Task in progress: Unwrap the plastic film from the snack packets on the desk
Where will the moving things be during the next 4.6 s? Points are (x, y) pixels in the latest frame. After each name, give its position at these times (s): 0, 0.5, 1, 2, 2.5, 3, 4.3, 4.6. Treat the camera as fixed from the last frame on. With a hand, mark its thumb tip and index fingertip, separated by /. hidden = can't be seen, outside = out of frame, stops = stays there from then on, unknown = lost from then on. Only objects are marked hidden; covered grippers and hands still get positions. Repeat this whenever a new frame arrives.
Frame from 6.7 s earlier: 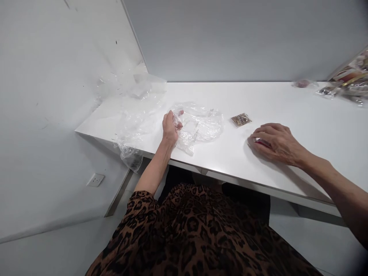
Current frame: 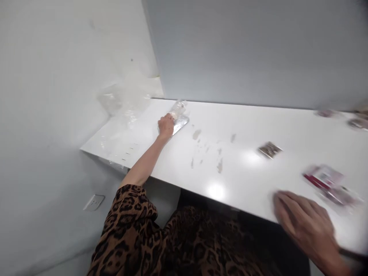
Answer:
small brown snack packet: (270, 150) (270, 150) (269, 146) hidden hidden (264, 143) hidden (262, 142)
red and white snack packet: (322, 177) (322, 177) (326, 175) (317, 168) (312, 171) (302, 169) outside outside
bundle of gold snack packets: (178, 110) (186, 113) stops
silver and pale green snack packet: (179, 124) (179, 133) (183, 130) stops
left hand: (171, 120)/(173, 120) (205, 132)/(201, 117) (279, 149)/(272, 141) (267, 148)/(267, 138) stops
right hand: (276, 206)/(268, 189) (344, 181)/(336, 171) (330, 178)/(311, 159) (313, 177)/(315, 165) (304, 172)/(306, 166) (306, 180)/(294, 155) outside outside

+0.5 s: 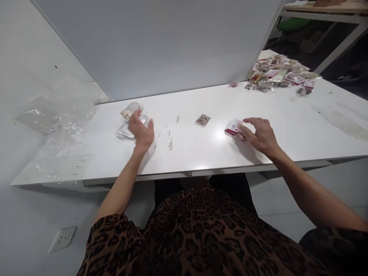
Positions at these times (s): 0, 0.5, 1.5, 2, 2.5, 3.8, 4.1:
red and white snack packet: (233, 128) (235, 128) (230, 125) (228, 128) (223, 128) (264, 113) (284, 78)
left hand: (151, 122)/(142, 111) (209, 120)/(205, 115) (203, 122)/(201, 114) stops
right hand: (239, 127)/(239, 123) (235, 129)/(228, 120) (228, 131)/(231, 124) (224, 130)/(227, 126) (227, 135)/(218, 121) (257, 113)/(266, 117) (274, 64)/(275, 78)

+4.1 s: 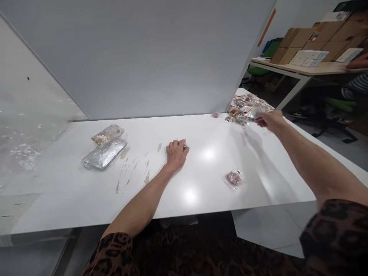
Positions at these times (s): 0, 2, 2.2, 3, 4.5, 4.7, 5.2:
small brown snack packet: (184, 146) (199, 151) (206, 151) hidden hidden hidden hidden
small clear packet with red snack: (234, 179) (193, 169) (198, 165) hidden hidden hidden hidden
bundle of gold snack packets: (108, 136) (108, 136) (108, 136) (108, 136) (128, 121) (167, 128) (186, 138)
clear plastic film of gold packets: hidden hidden hidden hidden (133, 116) (171, 124) (190, 136)
left hand: (186, 150)/(186, 142) (187, 137)/(204, 144) (194, 142)/(203, 139) (198, 144)/(194, 137) (121, 125)/(117, 124) (160, 132)/(155, 131) (174, 139)/(177, 139)
right hand: (248, 105)/(250, 116) (191, 153)/(197, 148) (199, 156)/(203, 153) (216, 133)/(221, 130) (176, 151)/(178, 151) (181, 145)/(183, 140) (188, 138)/(191, 141)

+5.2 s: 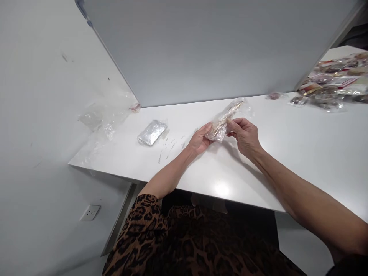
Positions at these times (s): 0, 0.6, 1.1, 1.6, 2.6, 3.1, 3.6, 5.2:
bundle of gold snack packets: (225, 121) (217, 131) (217, 140) (219, 136) (223, 140) (221, 135) (221, 142) (210, 132)
clear plastic film of gold packets: (230, 119) (229, 131) (236, 134) (250, 129) (238, 131) (225, 136) (222, 129) (226, 144)
left hand: (211, 122)/(214, 122) (211, 124)/(214, 123) (215, 127)/(218, 127) (221, 129)/(218, 129) (218, 126)/(218, 129) (197, 113)/(215, 117) unknown
right hand: (227, 120)/(230, 124) (233, 117)/(240, 120) (246, 106)/(253, 114) (259, 103)/(264, 104) (249, 109)/(253, 114) (241, 114)/(249, 107) (229, 120)/(231, 123) (218, 134)/(230, 138)

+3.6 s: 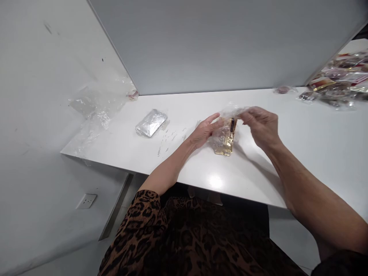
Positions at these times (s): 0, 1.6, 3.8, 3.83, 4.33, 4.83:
bundle of gold snack packets: (226, 136) (214, 125) (208, 122) (210, 123) (219, 129) (224, 126)
clear plastic film of gold packets: (228, 123) (231, 139) (222, 140) (223, 141) (232, 149) (235, 142)
right hand: (237, 113)/(239, 116) (224, 127)/(235, 132) (230, 117)/(237, 106) (227, 119)/(233, 109) (229, 119)/(234, 124) (241, 113)/(247, 114)

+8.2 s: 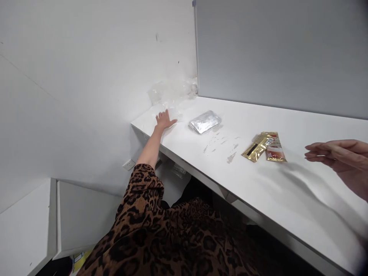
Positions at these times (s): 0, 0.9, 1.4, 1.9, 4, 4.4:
bundle of gold snack packets: (266, 146) (267, 144) (340, 136) stops
silver and pale green snack packet: (205, 122) (240, 128) (293, 130) (270, 126) (265, 120) (297, 132)
clear plastic film of silver packet: hidden (239, 128) (290, 133) (287, 127) (286, 167) (310, 196)
left hand: (176, 119)/(166, 109) (239, 140)/(230, 124) unknown

